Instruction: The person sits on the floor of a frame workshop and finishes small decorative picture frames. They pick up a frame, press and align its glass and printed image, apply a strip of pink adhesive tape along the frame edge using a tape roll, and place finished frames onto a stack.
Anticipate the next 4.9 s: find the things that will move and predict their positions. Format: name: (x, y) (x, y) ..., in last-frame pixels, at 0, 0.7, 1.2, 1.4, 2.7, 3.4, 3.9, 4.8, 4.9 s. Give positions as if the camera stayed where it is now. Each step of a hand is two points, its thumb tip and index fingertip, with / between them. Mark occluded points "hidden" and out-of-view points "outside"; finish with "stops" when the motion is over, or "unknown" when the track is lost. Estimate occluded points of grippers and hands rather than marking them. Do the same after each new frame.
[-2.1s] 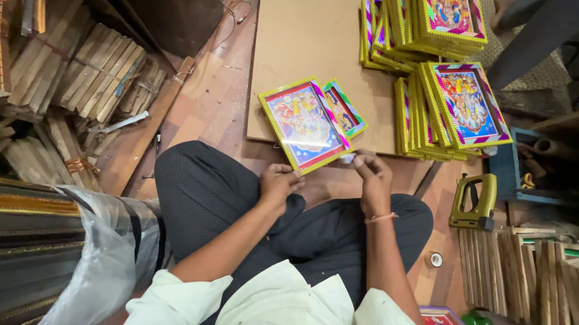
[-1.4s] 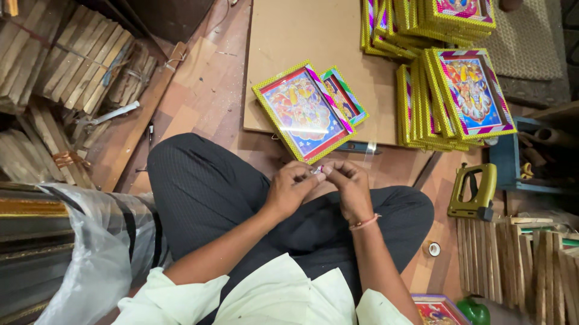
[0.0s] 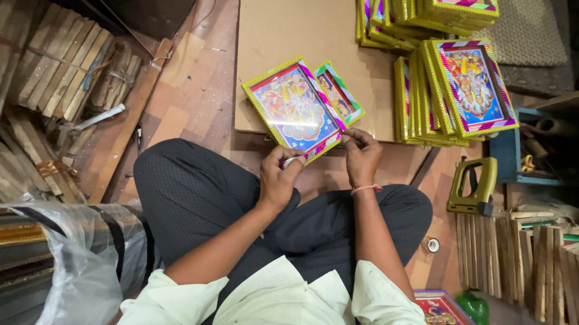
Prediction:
small roll of shiny pink tape: (289, 162) (326, 143) (298, 160) (309, 171) (299, 188) (279, 169) (275, 167) stops
left hand: (300, 159)/(298, 161) (338, 142)/(338, 145) (304, 162)/(301, 161) (311, 161)/(317, 163) (320, 188)/(315, 169) (298, 169)/(288, 179) (287, 160)/(278, 154) (292, 157)/(285, 162) (292, 157)/(285, 162)
right hand: (346, 136)/(348, 130) (342, 134)/(337, 140) (347, 153)/(344, 150) (353, 165)/(354, 161) (363, 172)/(363, 169) (348, 134)/(348, 133) (346, 131)/(347, 131) stops

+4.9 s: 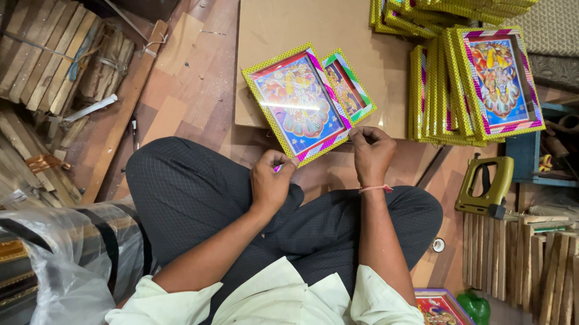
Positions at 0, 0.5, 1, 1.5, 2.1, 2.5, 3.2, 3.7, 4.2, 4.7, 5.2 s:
small roll of shiny pink tape: (277, 168) (276, 168) (277, 169) (276, 169) (277, 169) (275, 165) hidden hidden (271, 165) (265, 166) (259, 167)
small metal cutting blade: hidden hidden hidden hidden hidden hidden hidden (303, 167) (306, 172) (379, 143) hidden
left hand: (296, 159)/(288, 163) (295, 159)/(289, 164) (298, 160)/(288, 165) (296, 161)/(290, 166) (293, 161)/(291, 166) (291, 157)/(288, 162) (287, 156)/(288, 161) (284, 156)/(286, 161) (274, 148)/(279, 150) (244, 60)/(248, 67) (258, 148)/(262, 143)
right hand: (354, 130)/(356, 129) (353, 130)/(363, 122) (353, 128)/(354, 125) (352, 127)/(353, 125) (311, 151)/(328, 142) (343, 145)/(357, 140) (326, 163)/(332, 142) (299, 167)/(300, 150) (301, 170)/(303, 156) (377, 141)/(398, 140) (360, 134)/(367, 119)

